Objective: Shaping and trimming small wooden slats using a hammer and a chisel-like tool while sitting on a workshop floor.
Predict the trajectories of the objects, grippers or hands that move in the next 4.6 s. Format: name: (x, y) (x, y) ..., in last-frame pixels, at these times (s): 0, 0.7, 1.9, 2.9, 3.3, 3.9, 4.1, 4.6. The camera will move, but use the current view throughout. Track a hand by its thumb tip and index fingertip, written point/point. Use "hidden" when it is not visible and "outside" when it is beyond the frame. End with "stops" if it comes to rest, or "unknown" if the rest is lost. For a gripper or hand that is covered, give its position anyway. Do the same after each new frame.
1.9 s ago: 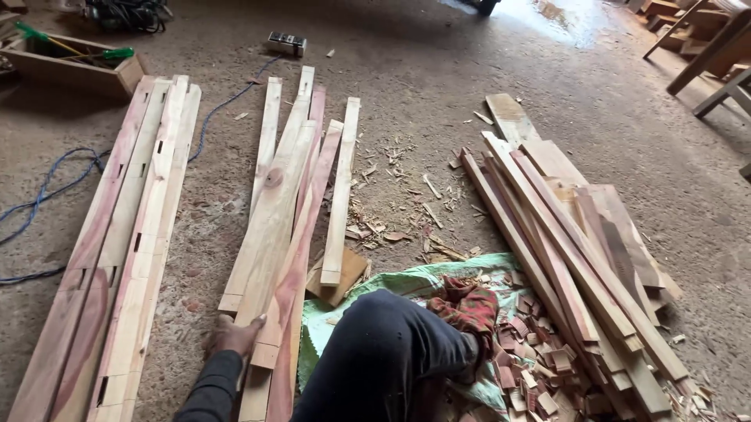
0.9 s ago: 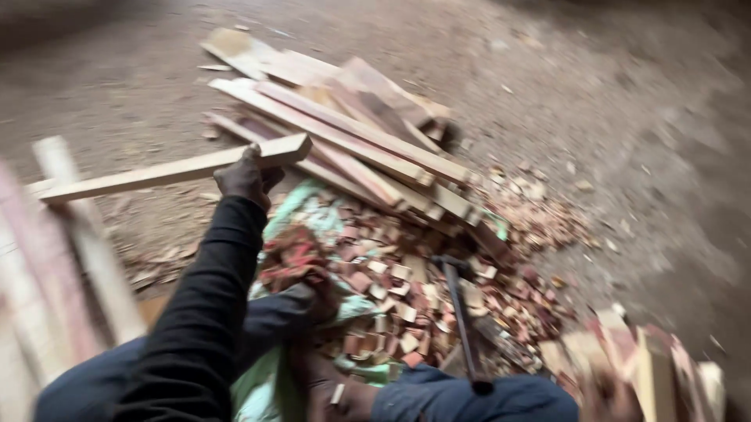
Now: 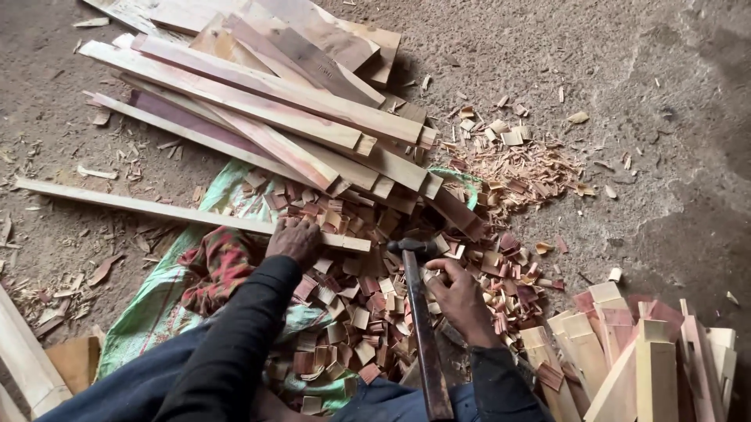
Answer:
long pale wooden slat: (194, 215) (267, 240) (161, 254) stops
ball-peen hammer: (421, 316) (421, 316) (421, 316) (449, 261) (409, 245) (431, 255) (416, 248) (441, 263)
wooden-handled chisel: hidden hidden (447, 286) (373, 214) (376, 227) (391, 233) (386, 242) (355, 198)
left hand: (327, 246)/(317, 218) (313, 242)/(307, 226) (448, 323)/(450, 270) (399, 215)/(389, 212) (400, 225)/(406, 213) (410, 241)/(408, 218) (404, 248)/(403, 227) (384, 199)/(373, 194)
right hand: (430, 281)/(429, 270) (530, 333)/(530, 323) (457, 277)/(461, 260) (443, 291)/(455, 256) (441, 284)/(452, 270) (433, 291)/(441, 278) (431, 291)/(440, 281) (425, 278)/(440, 281)

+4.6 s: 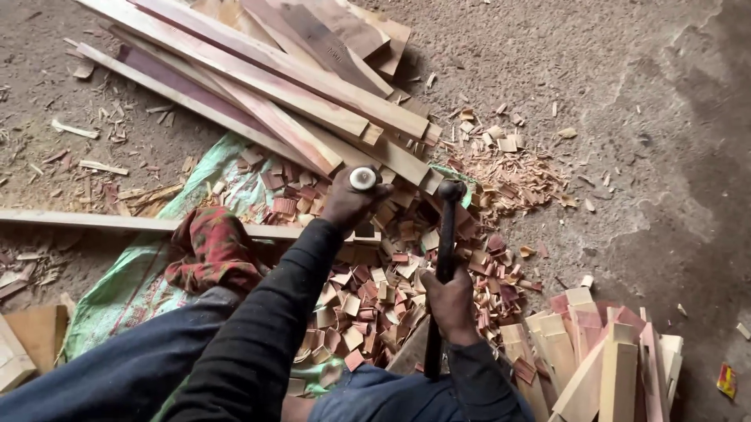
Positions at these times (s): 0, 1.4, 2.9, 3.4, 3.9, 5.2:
ball-peen hammer: (444, 258) (408, 235) (478, 248) (481, 251) (457, 251) (426, 240)
wooden-handled chisel: (363, 184) (367, 225) (334, 206) (358, 192) (372, 202) (386, 268)
left hand: (392, 188)/(381, 183) (385, 224)/(397, 194) (361, 197)/(357, 198) (390, 191)/(378, 202) (401, 204)/(388, 209) (392, 274)/(397, 265)
right hand: (421, 271)/(435, 275) (429, 269)/(431, 232) (455, 246)/(467, 242) (455, 247)/(467, 242) (433, 253)/(445, 254) (421, 257)/(424, 255)

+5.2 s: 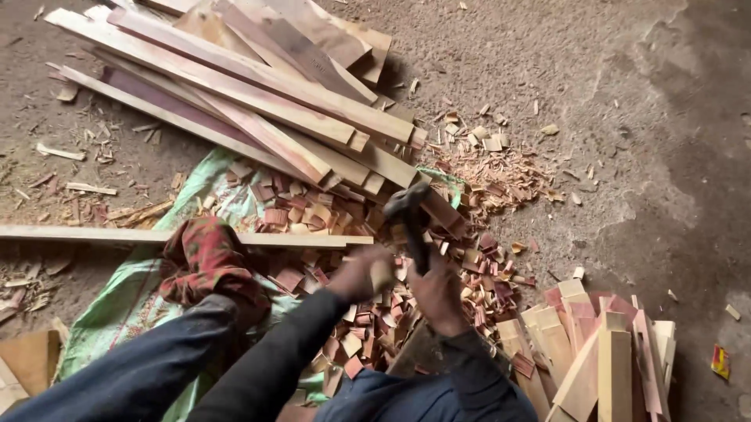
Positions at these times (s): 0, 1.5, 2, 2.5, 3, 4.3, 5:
ball-peen hammer: (417, 244) (445, 227) (450, 229) (393, 240) (468, 249) (399, 240) (398, 247)
wooden-handled chisel: (380, 274) (361, 200) (366, 217) (356, 229) (332, 211) (362, 230) (357, 239)
left hand: (386, 280)/(391, 271) (385, 201)/(373, 205) (384, 220)/(377, 208) (382, 235)/(381, 222) (370, 213)/(358, 209) (384, 236)/(386, 224) (377, 239)/(376, 231)
right hand: (413, 261)/(416, 259) (424, 248)/(434, 243) (437, 243)/(438, 239) (416, 267)/(411, 253) (444, 251)/(454, 247) (421, 268)/(426, 234) (401, 265)/(402, 256)

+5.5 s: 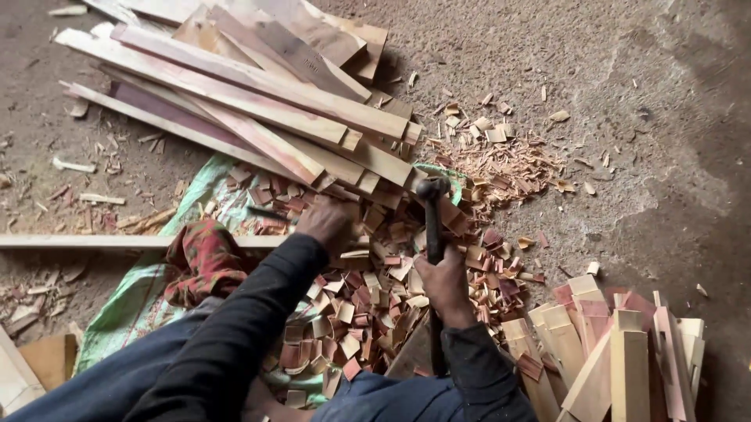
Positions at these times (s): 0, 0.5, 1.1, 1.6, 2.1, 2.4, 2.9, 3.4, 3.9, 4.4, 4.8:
ball-peen hammer: (434, 256) (431, 254) (433, 250) (449, 228) (403, 210) (391, 225) (389, 242) (434, 259) (430, 259) (429, 261) (446, 213)
wooden-handled chisel: (293, 218) (345, 199) (336, 193) (350, 203) (365, 219) (359, 227) (347, 228) (339, 204) (343, 200) (344, 196) (362, 212)
left hand: (355, 229)/(335, 239) (362, 200)/(362, 198) (369, 187)/(355, 193) (379, 201)/(367, 209) (389, 220)/(386, 200) (381, 227)/(376, 202) (370, 234)/(367, 208) (371, 198)/(358, 199) (376, 195)/(364, 203) (374, 195)/(365, 202) (391, 209)/(379, 217)
right hand: (420, 258)/(427, 260) (415, 255)/(423, 256) (415, 257)/(425, 253) (426, 251)/(433, 236) (411, 235)/(413, 213) (429, 245)/(416, 235) (394, 266)/(393, 236) (412, 260)/(426, 260) (410, 263)/(417, 257) (409, 267)/(416, 257) (432, 239)/(436, 235)

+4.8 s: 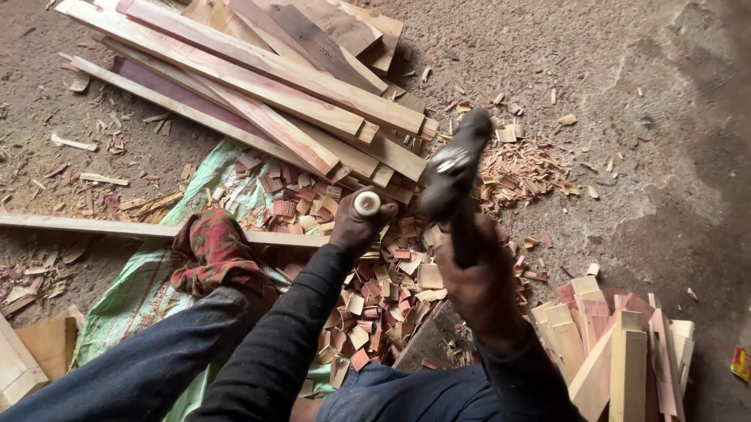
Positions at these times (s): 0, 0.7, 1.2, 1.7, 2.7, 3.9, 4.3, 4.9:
ball-peen hammer: (461, 217) hidden (408, 256) (420, 248) (444, 268) (418, 224) (390, 244) (427, 297)
wooden-handled chisel: (366, 207) (361, 223) (346, 231) (339, 234) (330, 203) (336, 205) (335, 226) (331, 211)
left hand: (396, 207)/(383, 214) (389, 230)/(388, 209) (368, 229)/(376, 204) (369, 232)/(357, 231) (364, 200)/(355, 208) (367, 203)/(361, 209) (366, 230)/(366, 222) (355, 202)/(346, 201)
right hand: (443, 243)/(449, 238) (430, 244)/(437, 232) (420, 255)/(409, 240) (394, 265)/(398, 248) (411, 260)/(424, 256) (420, 247)/(437, 239) (412, 260)/(413, 247) (387, 296)/(401, 273)

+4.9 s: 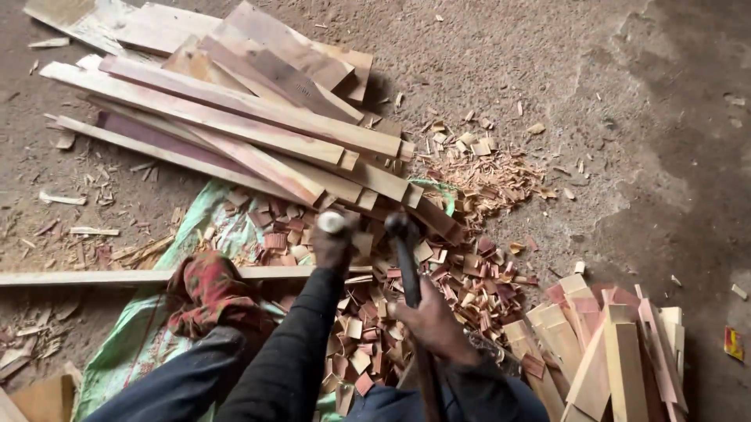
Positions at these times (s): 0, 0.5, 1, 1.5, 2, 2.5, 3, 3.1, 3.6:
long pale wooden slat: (162, 277) (162, 277) (162, 277) (162, 277) (162, 277) (162, 277) (160, 246) (157, 245) (161, 254)
ball-peen hammer: (411, 287) (401, 307) stops
wooden-handled chisel: (332, 226) (382, 279) (411, 254) (372, 233) (377, 231) (382, 238) (410, 260) (409, 260) (411, 273)
left hand: (354, 216)/(345, 215) (374, 312)/(412, 277) (400, 268)/(407, 243) (371, 236)/(377, 218) (369, 238)/(376, 213) (380, 230)/(386, 211) (307, 245)/(307, 227) (303, 250)/(301, 228) (310, 250)/(302, 230)
right hand: (391, 302)/(404, 280) (385, 276)/(379, 259) (408, 264)/(416, 256) (433, 265)/(446, 256) (393, 236)/(410, 225) (373, 237)/(386, 221) (397, 261)/(403, 248) (396, 260)/(424, 244) (395, 274)/(405, 254)

